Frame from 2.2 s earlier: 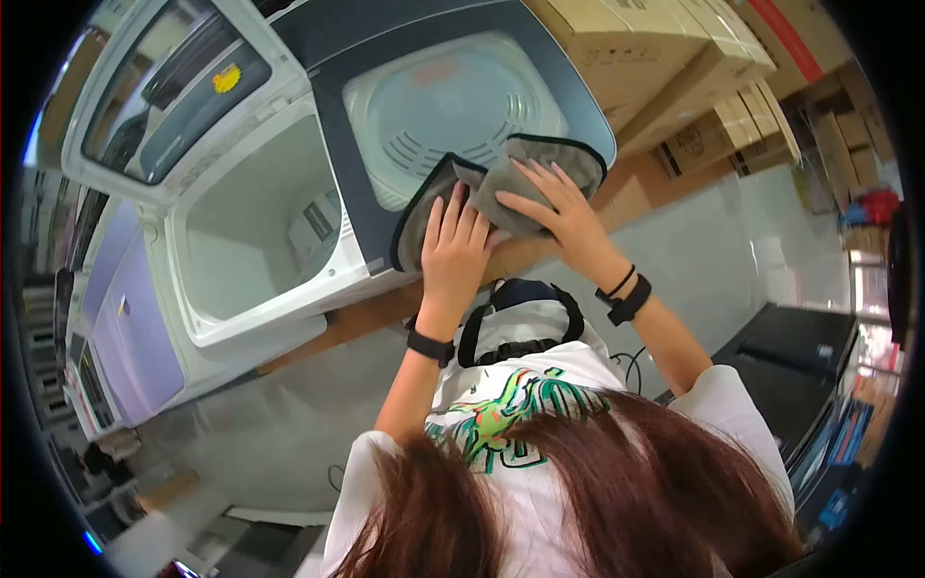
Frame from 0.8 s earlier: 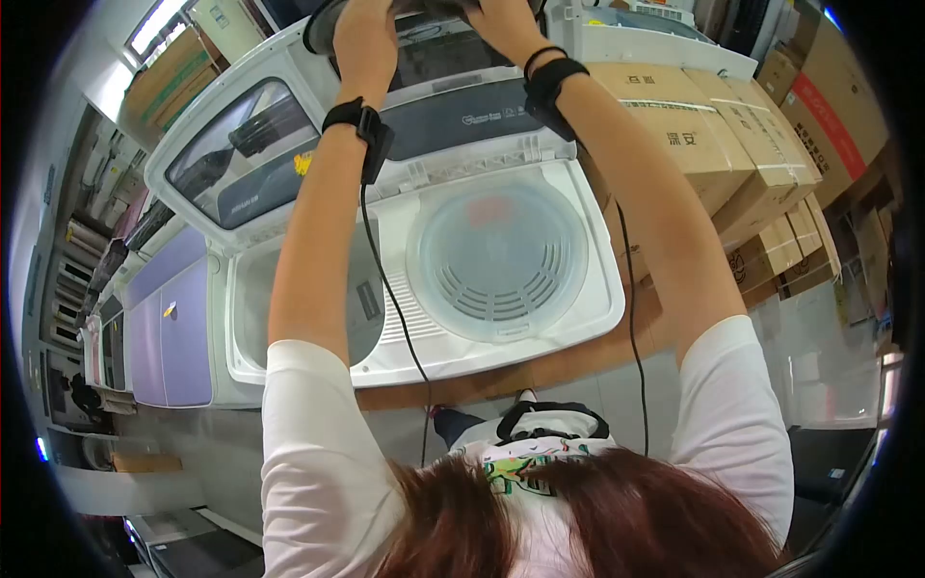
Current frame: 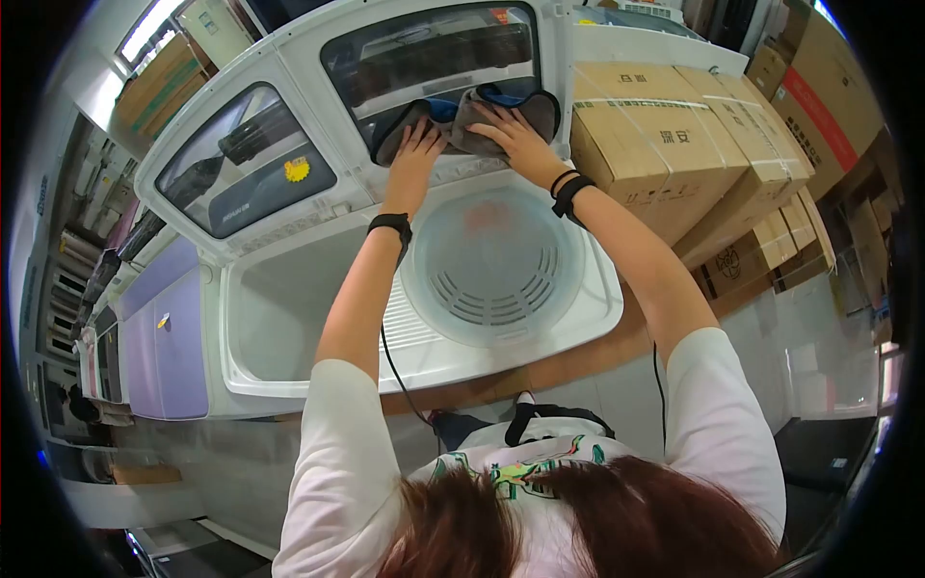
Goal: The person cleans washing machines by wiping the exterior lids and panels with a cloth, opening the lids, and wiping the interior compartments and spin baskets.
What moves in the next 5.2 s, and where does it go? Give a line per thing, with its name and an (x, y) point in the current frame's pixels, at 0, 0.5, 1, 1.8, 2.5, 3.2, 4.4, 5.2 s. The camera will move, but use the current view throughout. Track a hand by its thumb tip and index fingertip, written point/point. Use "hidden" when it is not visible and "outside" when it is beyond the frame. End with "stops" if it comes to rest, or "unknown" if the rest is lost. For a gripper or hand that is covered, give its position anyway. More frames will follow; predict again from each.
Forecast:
gray and blue cleaning cloth: (462, 123) (497, 198) (501, 320) (491, 198) (523, 254) (456, 357) (424, 228) (440, 238)
left hand: (426, 160)/(444, 136) (461, 234)/(483, 208) (474, 365)/(488, 335) (478, 221)/(471, 193) (510, 277)/(509, 241) (423, 386)/(425, 361) (417, 250)/(387, 224) (429, 263)/(405, 228)
right hand: (506, 146)/(469, 127) (537, 217)/(508, 191) (557, 344)/(517, 322) (495, 220)/(491, 179) (544, 268)/(537, 228) (481, 387)/(453, 355) (420, 237)/(398, 208) (442, 257)/(425, 217)

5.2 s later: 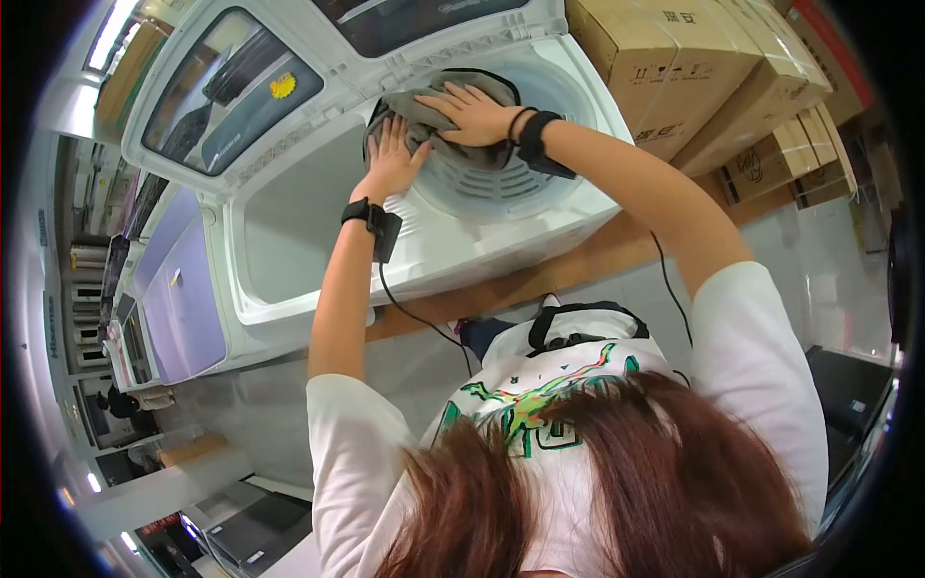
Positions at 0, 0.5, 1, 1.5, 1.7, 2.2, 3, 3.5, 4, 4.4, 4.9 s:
gray and blue cleaning cloth: (438, 118) (512, 158) (505, 104) (493, 87) (494, 86) (502, 107) (508, 133) (490, 99) (487, 85) (493, 108) (504, 137)
left hand: (430, 146)/(401, 117) (519, 195)/(483, 150) (505, 138)/(477, 97) (496, 113)/(469, 76) (496, 112)/(469, 74) (499, 133)/(473, 90) (503, 165)/(470, 123) (491, 121)/(463, 88) (487, 112)/(462, 79) unknown
right hand: (442, 135)/(419, 98) (535, 183)/(511, 132) (510, 122)/(485, 81) (502, 98)/(479, 63) (497, 96)/(478, 62) (509, 119)/(493, 78) (516, 151)/(495, 104) (500, 109)/(476, 75) (496, 99)/(476, 64) (498, 117)/(483, 73) (511, 160)/(493, 109)

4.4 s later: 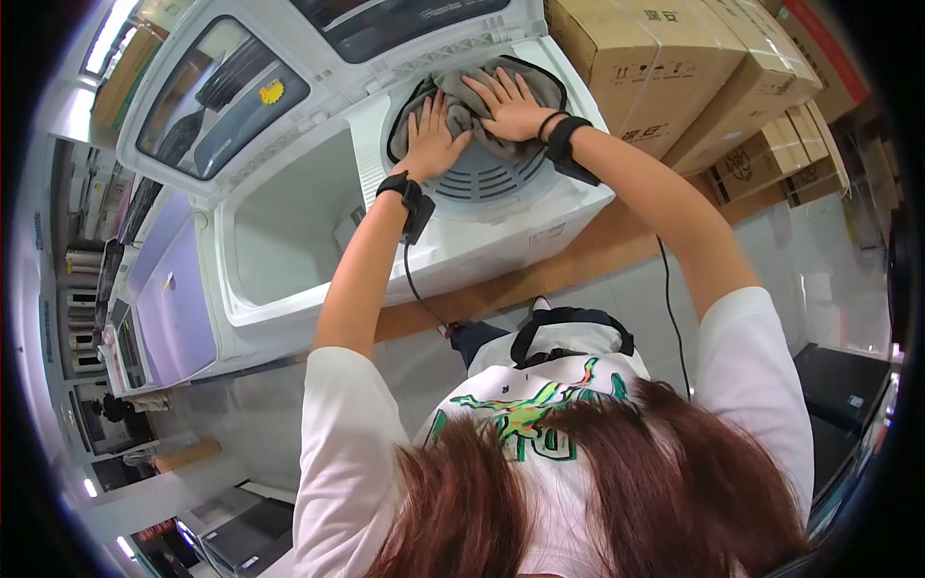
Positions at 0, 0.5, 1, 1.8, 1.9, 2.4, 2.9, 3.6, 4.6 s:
gray and blue cleaning cloth: (473, 110) (482, 138) (478, 127) (463, 92) (462, 94) (497, 184) (496, 192) stops
right hand: (478, 118)/(463, 75) (489, 160)/(471, 111) (485, 143)/(461, 103) (472, 103)/(450, 68) (472, 107)/(451, 70) (513, 201)/(489, 152) (513, 215)/(487, 161) (509, 219)/(472, 169) (513, 221)/(463, 174)

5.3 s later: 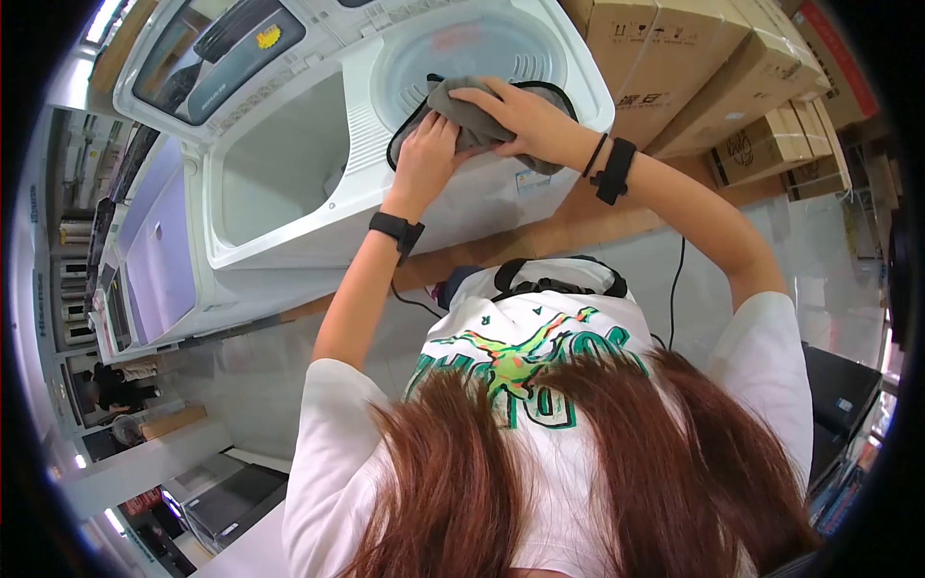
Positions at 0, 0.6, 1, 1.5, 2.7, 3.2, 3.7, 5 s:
gray and blue cleaning cloth: (478, 121) (484, 130) (485, 130) (482, 127) outside outside (497, 106) (535, 100)
round translucent blue spin basket cover: (468, 75) (467, 78) (468, 73) (463, 68) outside outside stops
left hand: (474, 147)/(461, 113) (461, 154)/(469, 121) (461, 156)/(473, 121) (461, 160)/(466, 118) outside (407, 26)/(421, 7) (479, 125)/(472, 132) (549, 162)/(514, 118)
right hand: (498, 151)/(456, 94) (510, 138)/(475, 95) (514, 146)/(483, 104) (513, 144)/(486, 104) outside (476, 0)/outside (513, 95)/(500, 89) (563, 123)/(546, 85)

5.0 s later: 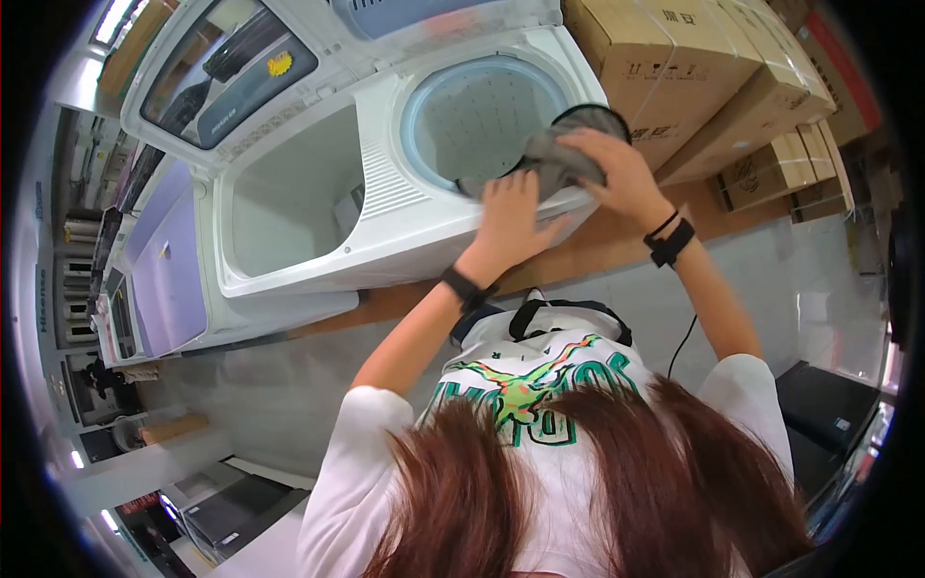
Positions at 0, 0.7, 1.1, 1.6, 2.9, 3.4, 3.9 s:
gray and blue cleaning cloth: (552, 156) (531, 159) (395, 221) (357, 176) (377, 210) (398, 199) (543, 153)
left hand: (563, 219)/(530, 172) (536, 222)/(514, 183) (394, 273)/(388, 238) (383, 220)/(373, 197) (372, 266)/(369, 236) (388, 262)/(377, 229) (558, 221)/(528, 186)
right hand: (579, 180)/(564, 142) (566, 177)/(547, 136) (430, 251)/(384, 209) (369, 190)/(336, 154) (382, 240)/(357, 194) (390, 232)/(365, 179) (565, 182)/(537, 128)

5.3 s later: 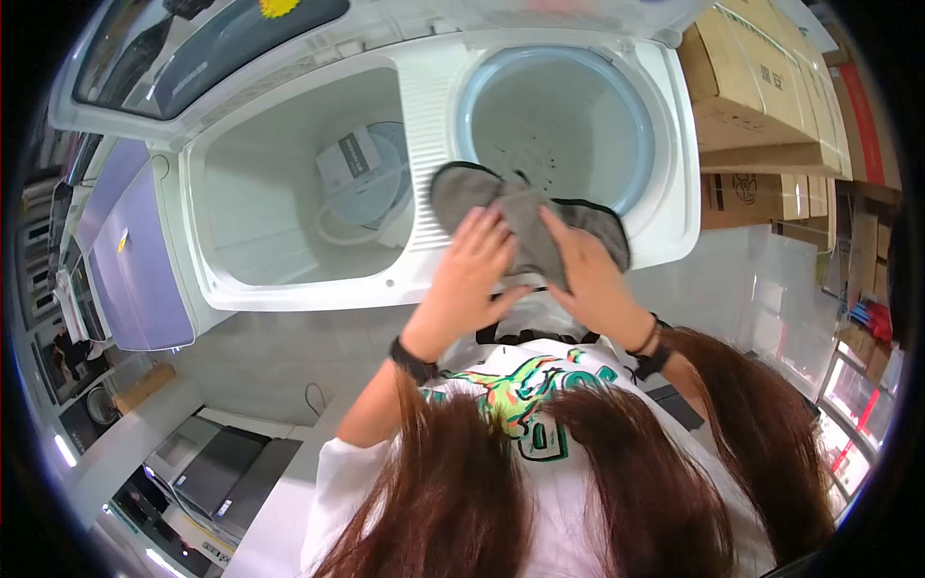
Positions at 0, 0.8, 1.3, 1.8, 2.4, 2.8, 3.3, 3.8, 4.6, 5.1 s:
gray and blue cleaning cloth: (528, 224) (398, 171) (413, 283) (399, 235) (448, 248) (468, 241) (569, 172) (628, 11) (444, 335) (544, 288)
round translucent blue spin basket cover: (593, 7) (593, 7) (593, 7) (593, 7) (593, 7) (593, 7) (593, 7) outside (601, 168) (646, 199)
left hand: (524, 286)/(508, 239) (425, 227)/(413, 204) (400, 320)/(395, 294) (387, 281)/(380, 262) (438, 288)/(437, 253) (448, 265)/(440, 246) (513, 219)/(502, 194) outside (376, 375)/(352, 330) (507, 307)/(453, 243)
right hand: (546, 287)/(547, 211) (414, 224)/(376, 163) (431, 329)/(393, 279) (381, 266)/(349, 227) (452, 293)/(434, 239) (474, 266)/(447, 211) (586, 208)/(576, 129) unknown

